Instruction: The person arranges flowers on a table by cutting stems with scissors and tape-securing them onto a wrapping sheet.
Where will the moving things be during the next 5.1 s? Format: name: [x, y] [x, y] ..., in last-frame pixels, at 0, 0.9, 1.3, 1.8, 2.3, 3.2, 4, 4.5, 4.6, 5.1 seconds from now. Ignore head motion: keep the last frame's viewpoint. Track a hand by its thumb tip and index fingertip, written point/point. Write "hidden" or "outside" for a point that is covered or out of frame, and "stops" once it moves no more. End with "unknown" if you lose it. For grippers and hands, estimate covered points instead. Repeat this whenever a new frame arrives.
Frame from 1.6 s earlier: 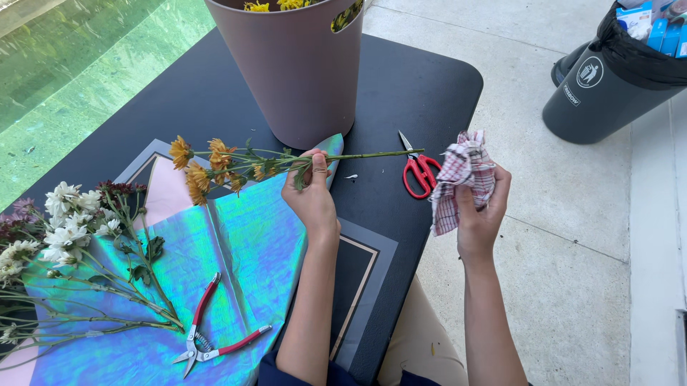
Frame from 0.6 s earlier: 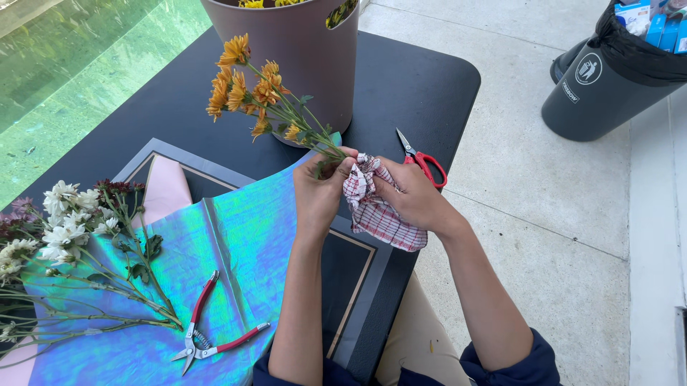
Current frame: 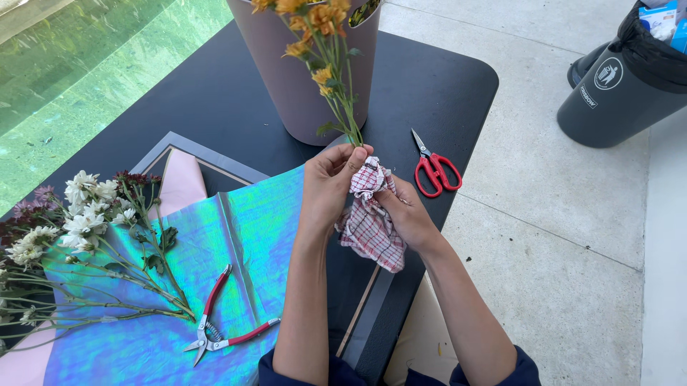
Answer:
orange chrysanthemum stem: [347, 113] [389, 124] [392, 123] [383, 104] [394, 106] [356, 103] [183, 206] [111, 229] [116, 231] [121, 253]
red and white checkered cloth: [371, 217] [400, 266] [404, 267] [427, 287] [405, 239] [412, 242] [403, 200] stops
left hand: [369, 147]/[374, 149] [401, 153]/[404, 168] [404, 149]/[408, 162] [394, 132]/[403, 146] [404, 133]/[414, 142] [376, 143]/[386, 152] [197, 236]/[209, 228] [155, 302]/[147, 287] [166, 302]/[153, 289] [169, 302]/[158, 292]
right hand: [372, 183]/[355, 185] [404, 238]/[386, 228] [415, 238]/[400, 231] [438, 261]/[425, 265] [415, 223]/[411, 206] [420, 243]/[423, 223] [259, 282]/[252, 287] [146, 269]/[146, 276] [152, 275]/[154, 279] [157, 290]/[161, 278]

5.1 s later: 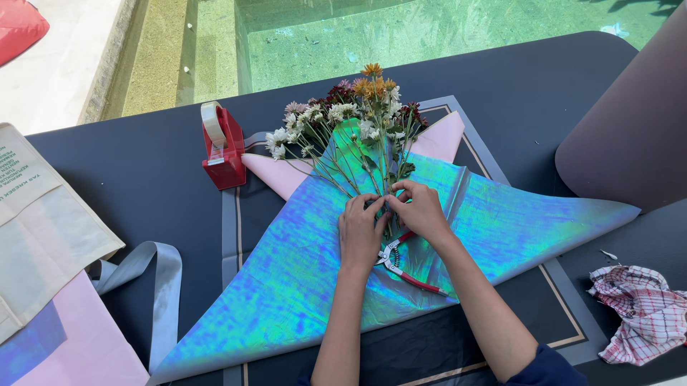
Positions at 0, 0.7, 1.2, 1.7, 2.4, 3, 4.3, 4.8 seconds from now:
left hand: [388, 213]/[386, 200] [382, 211]/[380, 207] [382, 214]/[380, 206] [348, 216]/[352, 205] [204, 192]/[198, 178] [212, 172]/[202, 155] [215, 166]/[222, 170] [224, 175]/[226, 177]
right hand: [387, 198]/[391, 192] [391, 199]/[390, 194] [386, 195]/[392, 190] [385, 184]/[402, 186] [225, 161]/[230, 156] [215, 152]/[219, 155] [222, 166]/[224, 168] [230, 172]/[233, 171]

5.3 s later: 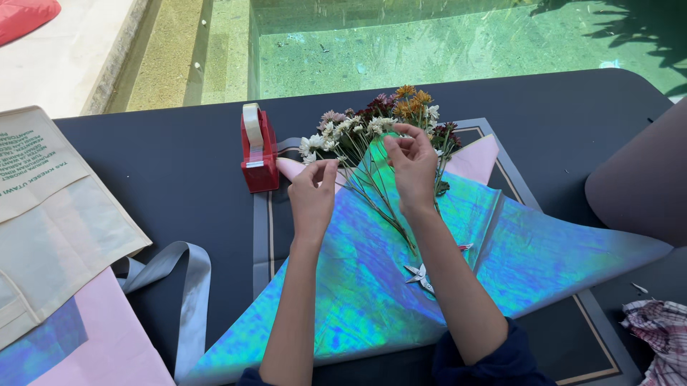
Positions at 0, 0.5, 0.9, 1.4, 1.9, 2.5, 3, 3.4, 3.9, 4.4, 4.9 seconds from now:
orange chrysanthemum stem: [411, 120] [411, 120] [433, 163] [434, 159] [431, 161] [433, 163] [430, 160] [431, 163] stops
piece of clear tape: [384, 139] [433, 194] [425, 196] [426, 192] [423, 194] [426, 192] [432, 188] [428, 188] stops
left hand: [334, 163]/[338, 162] [427, 197]/[422, 192] [421, 189]/[419, 184] [426, 181]/[423, 178] [421, 184]/[418, 179] [421, 183]/[419, 177] [422, 191]/[418, 180] [424, 192]/[420, 182] [418, 183]/[421, 183] [419, 188]/[421, 187] [418, 188]/[419, 189]
right hand: [386, 137]/[394, 128] [440, 198]/[458, 167] [429, 205]/[446, 178] [426, 204]/[445, 175] [426, 205]/[445, 175] [429, 206]/[450, 169] [441, 186]/[443, 176] [433, 186]/[432, 180] [430, 186]/[428, 181] [433, 184]/[430, 184] [434, 187]/[431, 186]

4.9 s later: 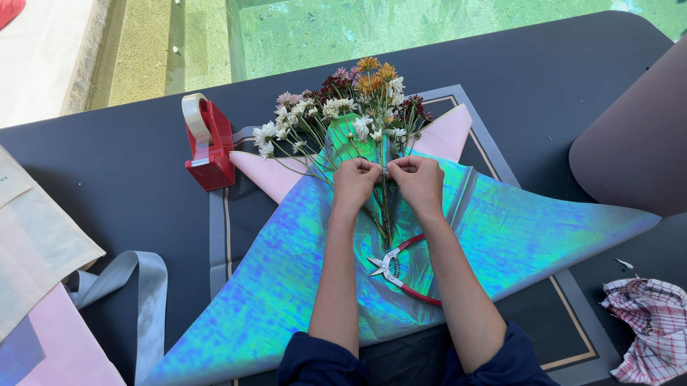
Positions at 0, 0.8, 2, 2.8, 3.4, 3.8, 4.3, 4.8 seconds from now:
left hand: [378, 170]/[380, 170] [377, 172]/[379, 166] [382, 178]/[383, 174] [385, 179]/[392, 179] [384, 177]/[387, 175] [347, 191]/[349, 187] [374, 219]/[363, 211] [377, 226]/[361, 213]
right hand: [392, 168]/[388, 167] [389, 169]/[400, 164] [388, 168]/[386, 168] [386, 161]/[382, 165] [384, 160]/[381, 167] [405, 174]/[410, 168] [383, 211]/[389, 205] [379, 215]/[389, 202]

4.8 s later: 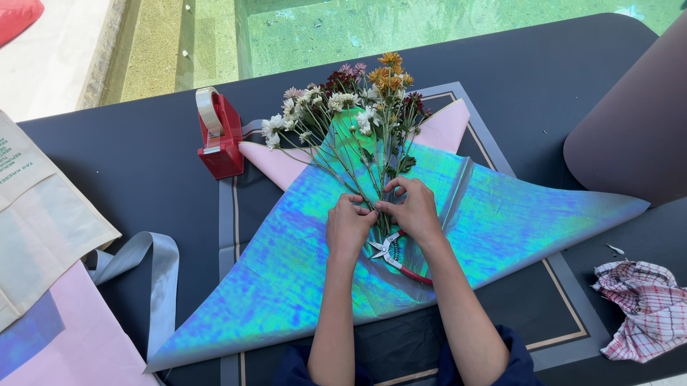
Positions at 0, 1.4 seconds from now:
left hand: [375, 215]/[361, 204] [371, 156]/[379, 154]
right hand: [377, 205]/[387, 193] [380, 161]/[378, 162]

